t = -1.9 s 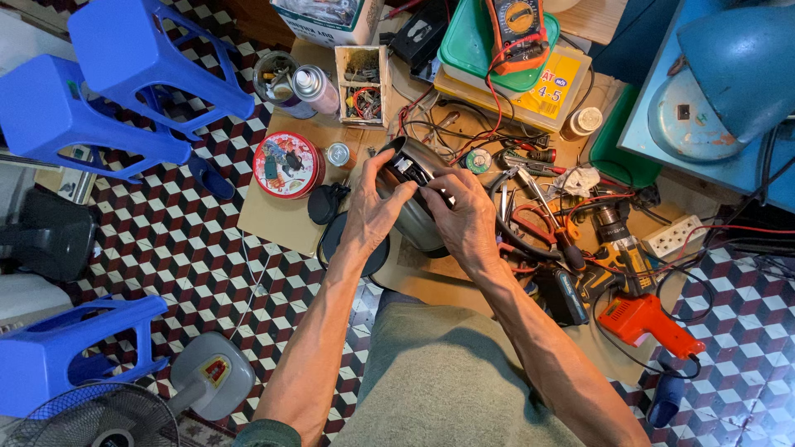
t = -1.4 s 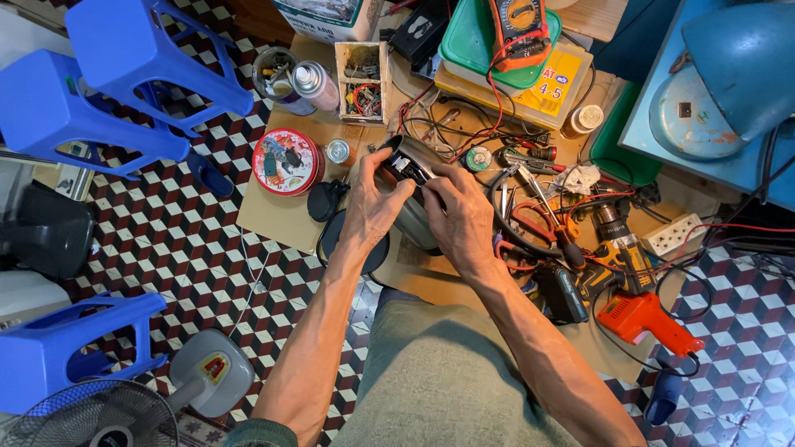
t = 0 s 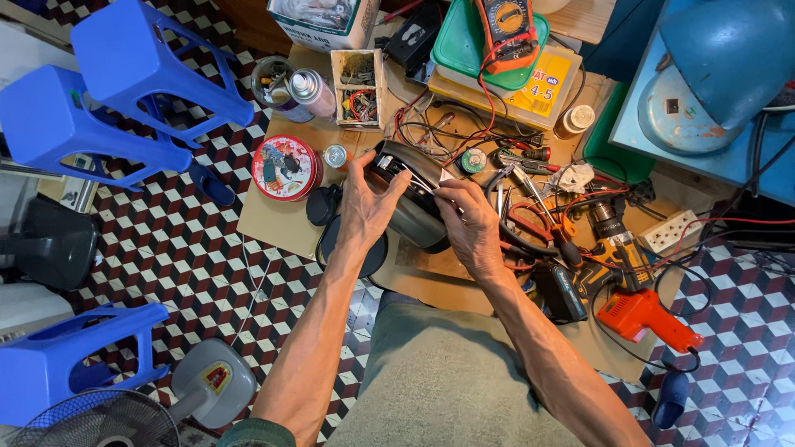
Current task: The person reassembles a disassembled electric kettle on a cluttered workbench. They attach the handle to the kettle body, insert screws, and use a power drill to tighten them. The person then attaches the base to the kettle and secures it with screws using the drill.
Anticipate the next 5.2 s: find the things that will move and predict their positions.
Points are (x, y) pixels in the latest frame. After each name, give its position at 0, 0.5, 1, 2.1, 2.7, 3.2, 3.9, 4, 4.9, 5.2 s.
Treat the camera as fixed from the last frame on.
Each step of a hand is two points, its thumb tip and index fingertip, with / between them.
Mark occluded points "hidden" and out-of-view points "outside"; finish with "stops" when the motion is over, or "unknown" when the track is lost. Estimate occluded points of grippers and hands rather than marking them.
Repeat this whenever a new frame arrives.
steel electric kettle body: (415, 196) (415, 198) (418, 202) (434, 217) (434, 216) (436, 220) (447, 219) stops
left hand: (409, 176)/(371, 153) (410, 181)/(368, 154) (417, 187)/(373, 158) (418, 201)/(392, 191) stops
right hand: (438, 200)/(438, 190) (433, 202)/(432, 189) (430, 205)/(431, 192) (434, 210)/(433, 198) (431, 202)/(440, 196) (472, 206)/(472, 197) (490, 240)/(504, 217) (486, 241)/(500, 213) (483, 232)/(497, 214) (482, 227)/(496, 214)

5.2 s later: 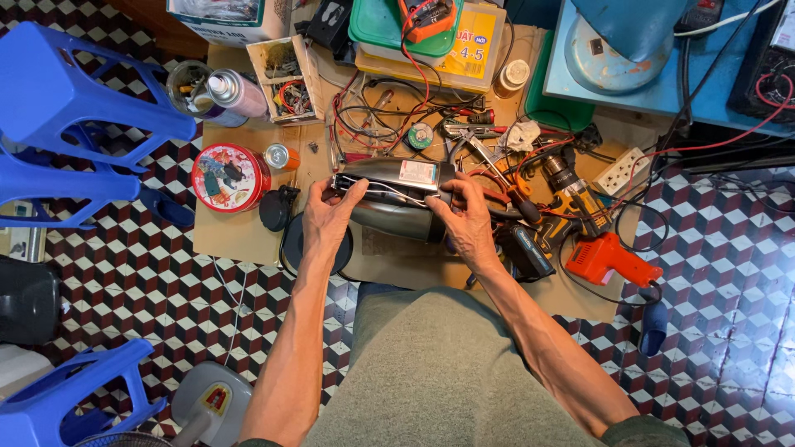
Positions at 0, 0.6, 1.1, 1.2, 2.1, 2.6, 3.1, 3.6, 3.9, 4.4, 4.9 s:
right hand: (431, 202)/(444, 187) (426, 195)/(440, 180) (422, 204)/(421, 193) (416, 204)/(421, 193) (414, 200)/(415, 189) (411, 197)/(413, 188) (401, 200)/(404, 192) (398, 200)/(398, 192) (397, 199)/(399, 193) (393, 194)/(404, 193) (391, 195)/(406, 199)

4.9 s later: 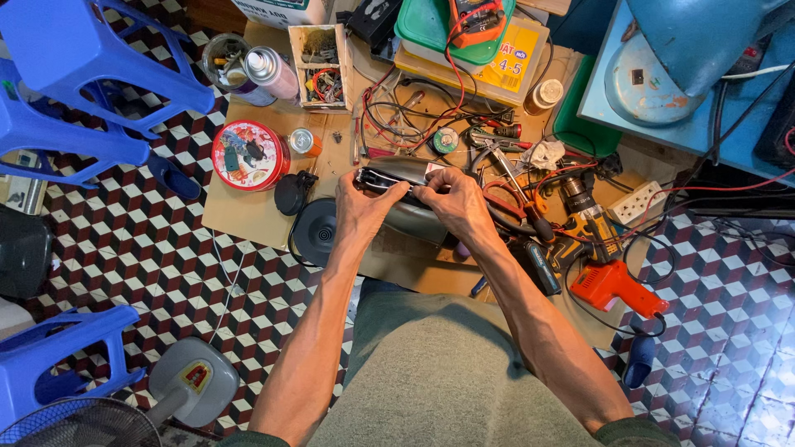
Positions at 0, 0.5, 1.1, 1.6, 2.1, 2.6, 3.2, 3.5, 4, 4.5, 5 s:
right hand: (417, 191)/(431, 197) (417, 192)/(433, 196) (415, 201)/(428, 186) (444, 203)/(444, 190) (440, 208)/(441, 200) (444, 209)/(444, 209) (440, 199)/(447, 195) (440, 199)/(449, 195) (435, 208)/(436, 200) (437, 204)/(439, 198) (441, 206)/(442, 196)

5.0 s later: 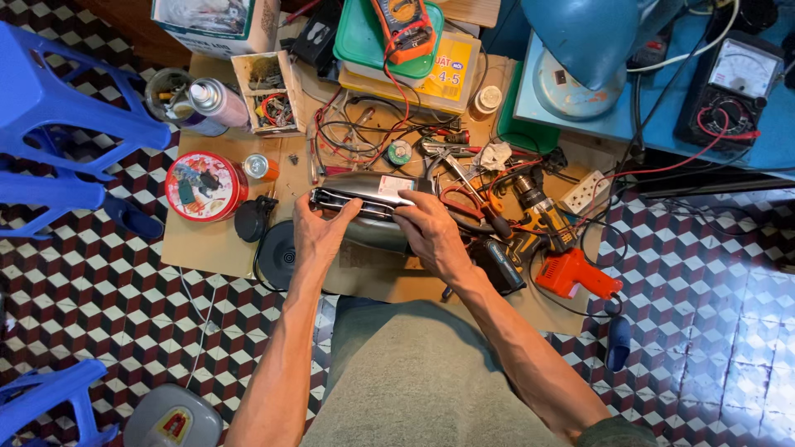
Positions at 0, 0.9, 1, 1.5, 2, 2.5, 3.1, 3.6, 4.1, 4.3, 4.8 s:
steel electric kettle body: (370, 211) (373, 209) (372, 210) (376, 209) (371, 211) (370, 201) (372, 196) (381, 206) stops
curved black kettle handle cover: (465, 225) (465, 225) (465, 225) (465, 225) (465, 225) (465, 225) (418, 137) (450, 159) (431, 157) (362, 142) (176, 158)
left hand: (357, 203)/(316, 193) (357, 206)/(310, 194) (356, 207)/(310, 195) (359, 201)/(314, 187) (355, 202)/(317, 188) (355, 197)/(311, 186) (357, 197)/(317, 189) (365, 199)/(321, 189) (368, 196)/(321, 186) stops
right hand: (397, 220)/(397, 210) (459, 225)/(468, 197) (459, 224)/(469, 201) (476, 233)/(478, 225) (457, 257)/(459, 251) (484, 256)/(482, 263) (439, 196)/(446, 188) (479, 186)/(487, 171) (459, 172)/(472, 157) (446, 176)/(460, 153) (396, 187)/(409, 157)

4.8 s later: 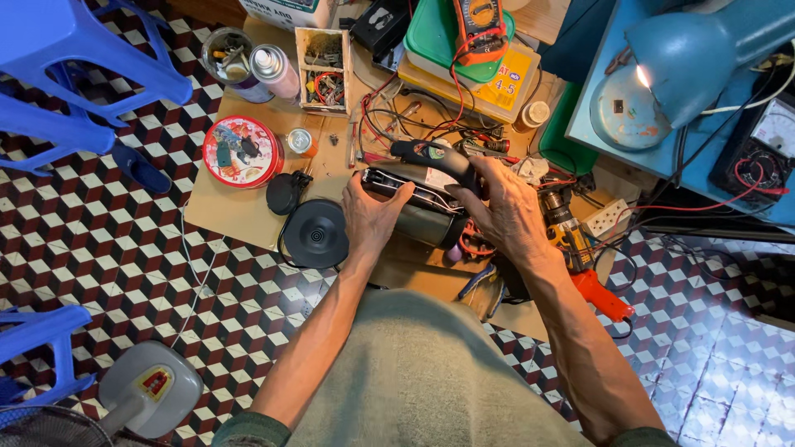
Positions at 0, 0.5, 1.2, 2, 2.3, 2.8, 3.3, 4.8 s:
steel electric kettle body: (417, 206) (414, 209) (416, 206) (416, 200) (421, 201) (406, 194) (403, 192) (391, 197)
curved black kettle handle cover: (445, 159) (394, 172) (390, 167) (412, 148) (457, 141) (487, 185) (488, 210) (506, 194)
left hand: (411, 189)/(360, 173) (412, 190)/(365, 175) (414, 189)/(359, 167) (386, 194)/(365, 167) (376, 187)/(367, 167) (412, 196)/(412, 172) (424, 219)/(432, 199) (263, 164)/(246, 158)
right hand: (451, 191)/(470, 164) (413, 199)/(417, 167) (406, 188)/(421, 166) (423, 175)/(443, 165) (461, 172)/(480, 164) (481, 211)/(486, 208) (480, 227)/(481, 219) (500, 222)/(510, 209)

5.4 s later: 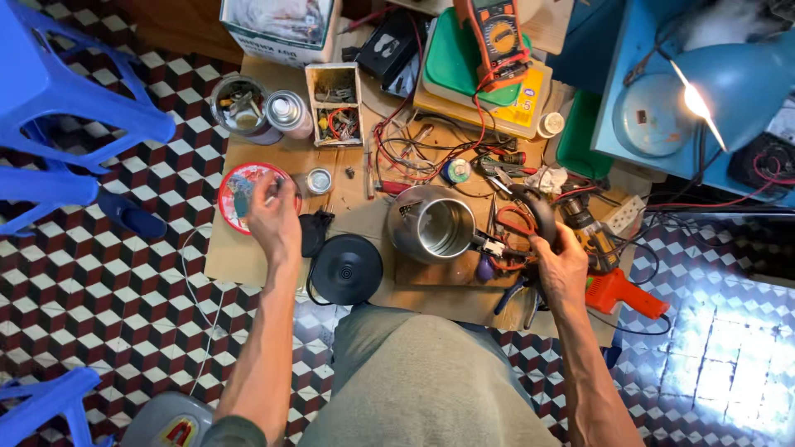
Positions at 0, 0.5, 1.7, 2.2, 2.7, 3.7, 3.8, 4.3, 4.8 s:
small black plastic switch piece: (276, 186) hidden (529, 266) (542, 277) (542, 275) (544, 272) (538, 264) (540, 245) (520, 256)
left hand: (286, 181)/(273, 173) (484, 264)/(478, 261) (499, 267)/(490, 244) (532, 287)/(521, 246) (529, 282)/(518, 245) (520, 286)/(523, 250) (514, 285)/(513, 247) (467, 237)/(455, 232) (473, 236)/(465, 237)
right hand: (535, 238)/(544, 223) (530, 243)/(531, 218) (518, 265)/(500, 257) (527, 258)/(515, 252) (531, 256)/(520, 258) (515, 266)/(506, 258) (518, 263)/(509, 251) (527, 249)/(529, 232) (501, 260)/(503, 241)

